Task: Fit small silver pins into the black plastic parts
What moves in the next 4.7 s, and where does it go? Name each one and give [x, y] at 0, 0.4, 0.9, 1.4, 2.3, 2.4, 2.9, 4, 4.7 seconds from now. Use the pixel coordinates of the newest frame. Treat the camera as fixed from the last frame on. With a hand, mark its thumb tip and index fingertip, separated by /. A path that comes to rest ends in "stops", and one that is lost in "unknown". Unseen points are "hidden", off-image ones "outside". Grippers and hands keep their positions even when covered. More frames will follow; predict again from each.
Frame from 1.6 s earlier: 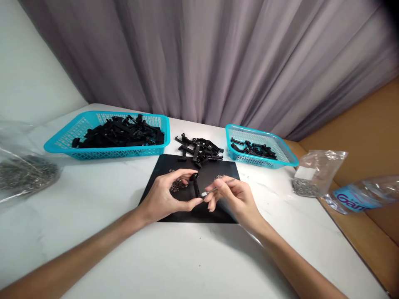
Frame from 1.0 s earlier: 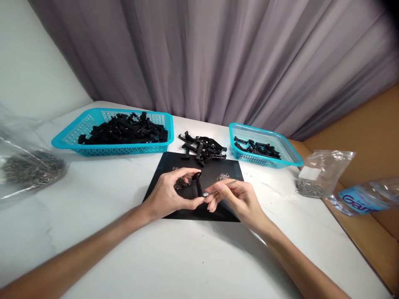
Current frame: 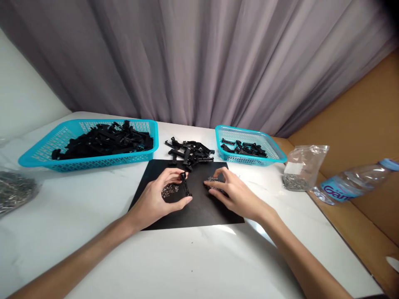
black plastic part: [186, 185] [186, 187] [191, 201] [193, 203] [193, 203] [193, 202] [194, 200] [192, 195] [194, 200]
left hand: [191, 198]/[185, 174] [191, 199]/[186, 174] [191, 216]/[194, 188] [191, 217]/[195, 190] [192, 218]/[195, 190] [192, 217]/[195, 189] [193, 216]/[196, 188] [192, 210]/[196, 181] [193, 216]/[197, 189]
right hand: [213, 190]/[204, 182] [198, 201]/[195, 189] [204, 190]/[200, 191] [202, 192]/[200, 193] [203, 192]/[203, 194] [203, 193]/[202, 195] [201, 196]/[200, 195] [203, 192]/[202, 192] [203, 193]/[202, 193]

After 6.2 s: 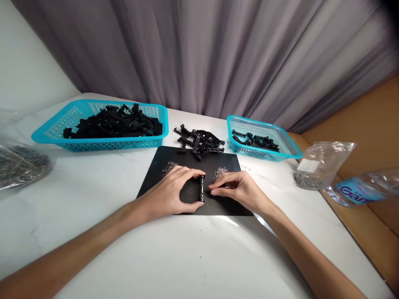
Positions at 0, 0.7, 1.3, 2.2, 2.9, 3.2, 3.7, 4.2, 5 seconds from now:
thin metal tool with white tip: hidden hidden hidden hidden hidden hidden hidden [230, 168] [210, 177]
right hand: [211, 193]/[209, 190] [209, 178]/[205, 178] [208, 178]/[205, 179] [210, 178]/[207, 179] [212, 181]/[206, 182] [210, 176]/[208, 178] [203, 176]/[209, 180] [231, 159]/[222, 169] [216, 172]/[211, 176]

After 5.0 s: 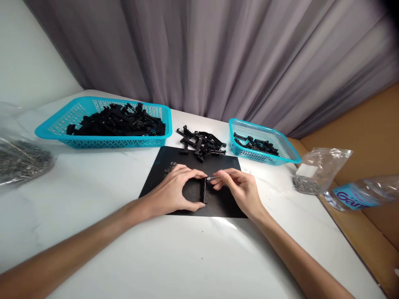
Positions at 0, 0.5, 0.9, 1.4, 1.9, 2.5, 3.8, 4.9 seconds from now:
black plastic part: [204, 190] [203, 190] [204, 190] [204, 191] [210, 179] [247, 140] hidden hidden
left hand: [202, 204]/[206, 178] [201, 204]/[205, 178] [201, 204]/[205, 179] [202, 205]/[207, 180] [205, 191]/[201, 165] [179, 157]/[175, 157] [171, 144]/[171, 150] [179, 156]/[170, 153]
right hand: [219, 173]/[214, 177] [219, 171]/[213, 176] [220, 172]/[214, 177] [222, 171]/[216, 177] [211, 177]/[210, 174] [245, 142]/[242, 143] [192, 177]/[180, 170] [195, 174]/[184, 168]

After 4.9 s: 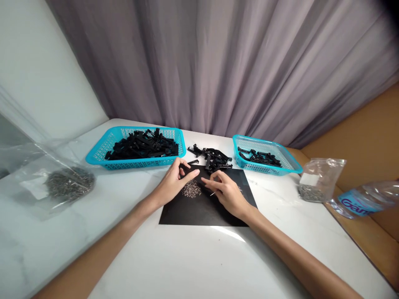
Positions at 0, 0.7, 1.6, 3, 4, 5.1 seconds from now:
black plastic part: [186, 169] [207, 185] [212, 190] [215, 197] [213, 189] [210, 185]
left hand: [197, 171]/[189, 169] [213, 198]/[211, 171] [216, 203]/[219, 176] [213, 203]/[221, 184] [219, 204]/[217, 177] [216, 197]/[214, 176]
right hand: [210, 186]/[200, 181] [224, 192]/[222, 192] [222, 199]/[218, 193] [219, 210]/[217, 210] [241, 185]/[232, 195] [250, 174]/[242, 176]

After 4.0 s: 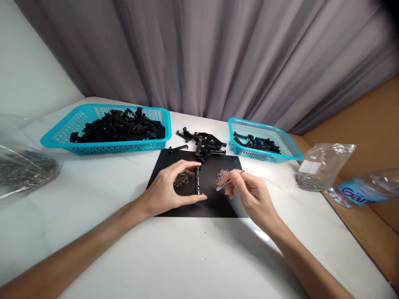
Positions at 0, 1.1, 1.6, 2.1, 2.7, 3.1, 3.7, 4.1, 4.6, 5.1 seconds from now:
black plastic part: [197, 180] [194, 176] [195, 176] [196, 180] [198, 174] [199, 178] [199, 175] [204, 180] [205, 191] [206, 193]
left hand: [204, 197]/[202, 166] [201, 188]/[199, 165] [202, 188]/[199, 165] [203, 194]/[202, 169] [209, 189]/[203, 158] [204, 191]/[204, 160] [204, 188]/[201, 158] [210, 195]/[206, 166] [211, 208]/[207, 181] [212, 209]/[208, 183]
right hand: [228, 175]/[217, 187] [242, 163]/[232, 165] [216, 190]/[208, 183] [220, 178]/[220, 178] [211, 182]/[214, 175] [209, 183]/[214, 175] [209, 187]/[208, 187] [217, 177]/[217, 180] [212, 176]/[210, 180] [210, 179]/[205, 182]

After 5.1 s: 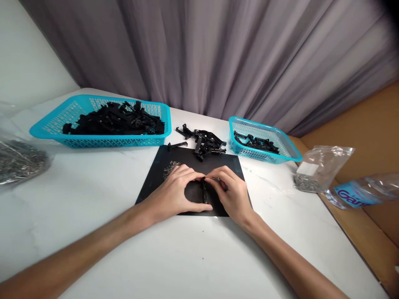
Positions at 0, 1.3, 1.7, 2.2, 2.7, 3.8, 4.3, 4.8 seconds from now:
black plastic part: [204, 191] [204, 191] [204, 193] [204, 193] [204, 193] [232, 150] hidden hidden
black plastic part: [178, 145] [178, 145] [178, 145] [178, 145] [178, 145] hidden [168, 148] [171, 146]
left hand: [211, 207]/[207, 181] [208, 208]/[206, 182] [209, 209]/[209, 183] [209, 210]/[209, 180] [208, 209]/[207, 181] [189, 163]/[188, 145] [163, 153]/[172, 154] [166, 153]/[170, 144]
right hand: [210, 177]/[204, 180] [210, 176]/[208, 179] [205, 179]/[210, 180] [231, 161]/[219, 171] [220, 170]/[216, 176] [237, 159]/[234, 158] [250, 151]/[246, 150] [183, 194]/[177, 182]

